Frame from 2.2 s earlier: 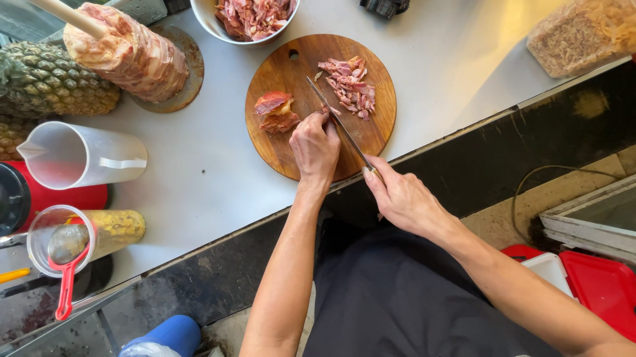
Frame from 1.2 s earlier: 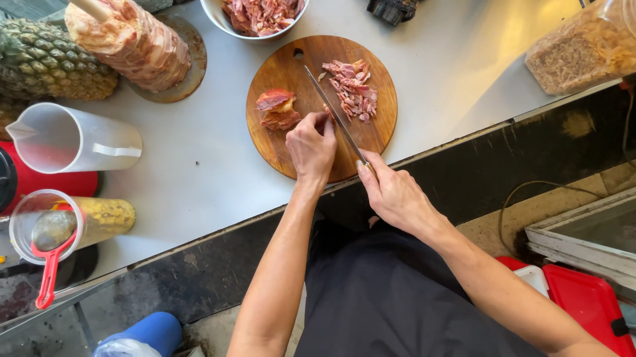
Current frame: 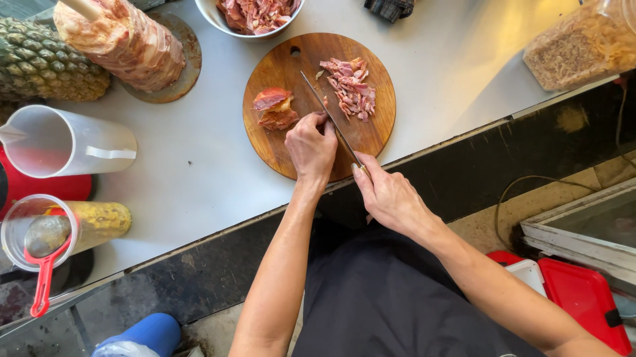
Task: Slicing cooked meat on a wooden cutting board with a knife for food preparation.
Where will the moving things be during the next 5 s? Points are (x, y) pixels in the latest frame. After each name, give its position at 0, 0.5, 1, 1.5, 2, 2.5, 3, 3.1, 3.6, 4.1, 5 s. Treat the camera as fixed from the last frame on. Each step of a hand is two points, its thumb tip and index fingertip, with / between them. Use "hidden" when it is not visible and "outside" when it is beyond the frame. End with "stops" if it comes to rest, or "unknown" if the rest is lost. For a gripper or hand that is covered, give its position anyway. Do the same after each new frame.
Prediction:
kitchen knife: (343, 140) (367, 145) (364, 143) (363, 139) (358, 137) (355, 145) (361, 158) (363, 158) (355, 147) (367, 160) (357, 151)
reddish chunk of cooked meat: (271, 100) (271, 100) (276, 98) (336, 125) (335, 126) (324, 125) stops
left hand: (330, 122)/(328, 119) (325, 122)/(326, 117) (281, 110)/(272, 88) (329, 136)/(336, 121) (337, 138)/(337, 117) (334, 143)/(334, 117) stops
right hand: (357, 171)/(350, 156) (379, 179)/(371, 170) (385, 177)/(373, 171) (382, 171)/(373, 163) (366, 170)/(362, 154) (372, 182)/(366, 166) (382, 195)/(374, 178) (383, 197)/(376, 181) (376, 189)/(370, 173) (383, 195)/(375, 178) (375, 188)/(370, 171)

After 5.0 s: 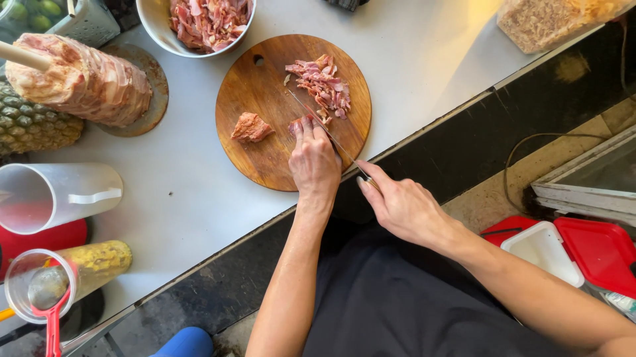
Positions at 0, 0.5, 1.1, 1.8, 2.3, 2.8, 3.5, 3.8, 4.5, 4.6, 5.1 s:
kitchen knife: (341, 151) (333, 138) (347, 158) (331, 136) (360, 132) (347, 119) (326, 122) (329, 121) (345, 136) (338, 135) (353, 150)
reddish chunk of cooked meat: (303, 126) (304, 126) (304, 128) (303, 126) (315, 114) (311, 114) (295, 110) stops
left hand: (320, 145)/(314, 119) (321, 146)/(316, 122) (320, 146)/(315, 125) (322, 148)/(315, 124) (310, 128)/(312, 103) (316, 125)/(309, 106) (312, 130)/(304, 103) (312, 129)/(305, 105) (312, 127)/(306, 109) (311, 130)/(305, 110) (311, 132)/(305, 110)
right hand: (366, 186)/(359, 168) (358, 175)/(349, 159) (375, 197)/(365, 178) (356, 173)/(346, 155) (382, 162)/(370, 147) (372, 163)/(360, 139) (357, 158)/(345, 143) (359, 153)/(345, 139) (372, 167)/(359, 152) (368, 172)/(356, 156) (379, 179)/(364, 161)

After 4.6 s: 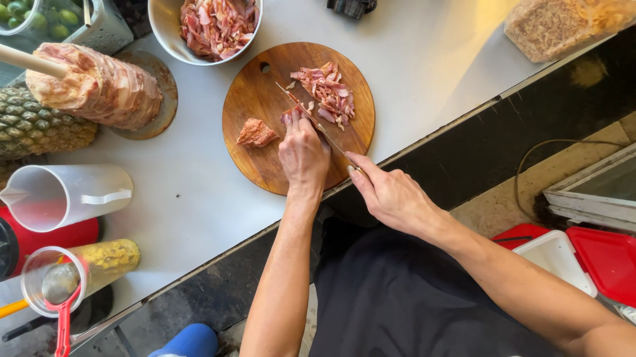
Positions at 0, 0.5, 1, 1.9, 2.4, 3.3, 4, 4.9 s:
kitchen knife: (329, 139) (343, 154) (338, 152) (350, 144) (319, 126) (354, 151) (324, 135) (350, 140)
right hand: (357, 175)/(347, 159) (367, 182)/(354, 165) (365, 182)/(354, 167) (375, 180)/(364, 166) (348, 164)/(337, 148) (376, 181)/(365, 167) (349, 167)/(339, 152) (374, 175)/(364, 157)

